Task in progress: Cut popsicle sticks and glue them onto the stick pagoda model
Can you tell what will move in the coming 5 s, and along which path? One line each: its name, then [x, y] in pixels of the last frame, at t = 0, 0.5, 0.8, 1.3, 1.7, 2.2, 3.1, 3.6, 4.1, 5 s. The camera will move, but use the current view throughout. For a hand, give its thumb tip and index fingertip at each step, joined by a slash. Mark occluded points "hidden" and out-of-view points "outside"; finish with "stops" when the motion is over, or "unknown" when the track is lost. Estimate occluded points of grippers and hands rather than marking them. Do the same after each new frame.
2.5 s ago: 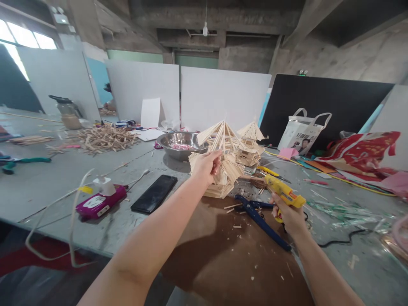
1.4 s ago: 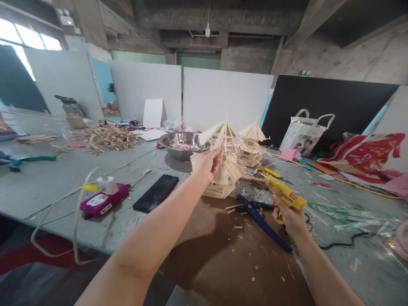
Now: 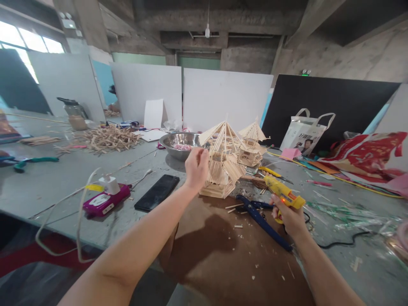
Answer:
yellow hot glue gun: [284, 194] [284, 193] [283, 193] [284, 192] [284, 192] [283, 190] [283, 191] [282, 190] [272, 193] [285, 189]
blue-handled cutters: [256, 212] [256, 212] [256, 212] [256, 212] [256, 212] [256, 212] [256, 212] [256, 212] [255, 202] [259, 201]
right hand: [273, 196]/[274, 200] [272, 196]/[274, 200] [272, 195]/[274, 200] [273, 196]/[274, 200] [273, 195]/[274, 199] [272, 194]/[272, 196] [272, 194]/[273, 193] [272, 194]/[273, 194] [271, 198]/[266, 201] [280, 193]/[275, 194]

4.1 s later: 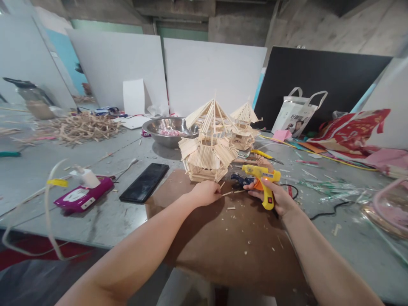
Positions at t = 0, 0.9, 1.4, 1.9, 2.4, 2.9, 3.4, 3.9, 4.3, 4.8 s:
yellow hot glue gun: [263, 175] [275, 170] stops
thin wooden stick: hidden hidden hidden [218, 165] [210, 140] [211, 135] [210, 133] [209, 133] stops
left hand: [220, 196]/[218, 197] [215, 195]/[215, 195] [214, 199]/[218, 194] [219, 172]/[217, 181] [214, 143]/[215, 149] [210, 139]/[214, 141] [210, 137]/[213, 139] [208, 135]/[210, 139] stops
right hand: [261, 180]/[256, 183] [270, 174]/[266, 176] [268, 175]/[264, 176] stops

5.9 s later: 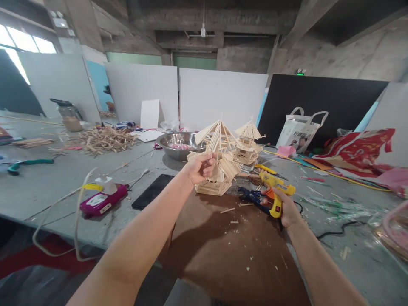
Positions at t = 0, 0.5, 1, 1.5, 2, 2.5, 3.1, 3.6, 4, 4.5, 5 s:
yellow hot glue gun: [277, 184] [294, 185] [290, 189] [286, 192] [290, 197] stops
blue-handled cutters: [254, 197] [254, 197] [254, 197] [254, 197] [254, 197] [254, 197] [254, 197] [259, 196] [263, 184] [263, 179] [254, 182]
thin wooden stick: [215, 152] [234, 185] [234, 184] [239, 192] [243, 202] [243, 202] [240, 204] [234, 194] [236, 195] [233, 189] [235, 189]
left hand: [214, 156]/[216, 158] [231, 191]/[230, 197] [230, 192]/[231, 196] [235, 198]/[234, 202] [239, 206]/[238, 212] [240, 207]/[238, 213] [238, 207]/[236, 212] [234, 197]/[228, 206] [234, 198]/[230, 206] [231, 192]/[231, 200] [235, 195]/[236, 203]
right hand: [273, 189]/[269, 190] [285, 184]/[286, 189] unknown

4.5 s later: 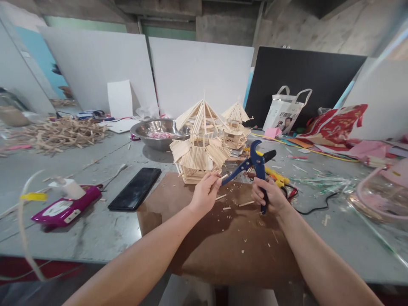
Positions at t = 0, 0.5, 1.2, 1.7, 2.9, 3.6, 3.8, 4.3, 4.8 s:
blue-handled cutters: [254, 165] [246, 170] [239, 180] [232, 186] [231, 187] [231, 188] stops
right hand: [255, 180]/[264, 194] [247, 197]/[236, 183] [246, 195]/[241, 176] [241, 201]/[235, 181] [242, 200]/[235, 186] [242, 202]/[237, 189] [242, 202]/[237, 189] [243, 201]/[235, 185] [244, 203]/[234, 184]

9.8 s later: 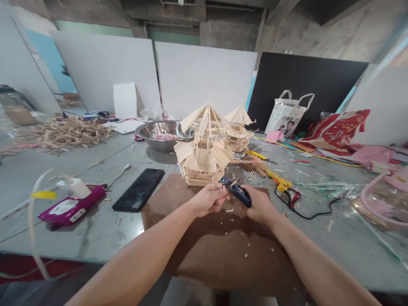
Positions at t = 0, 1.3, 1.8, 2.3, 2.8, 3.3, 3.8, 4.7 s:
blue-handled cutters: [237, 191] [240, 192] [239, 192] [234, 190] [234, 189] [254, 184] [244, 187] [243, 177]
left hand: [229, 189]/[227, 198] [229, 193]/[226, 201] [229, 190]/[226, 199] [230, 186]/[230, 196] [228, 187]/[230, 193] [228, 190]/[228, 184] [227, 194]/[229, 194] [221, 191]/[221, 196]
right hand: [244, 205]/[238, 191] [244, 206]/[237, 188] [246, 206]/[238, 191] [247, 205]/[241, 192] [248, 202]/[240, 188] [249, 180]/[256, 197] [246, 176]/[255, 198] [237, 178]/[247, 177]

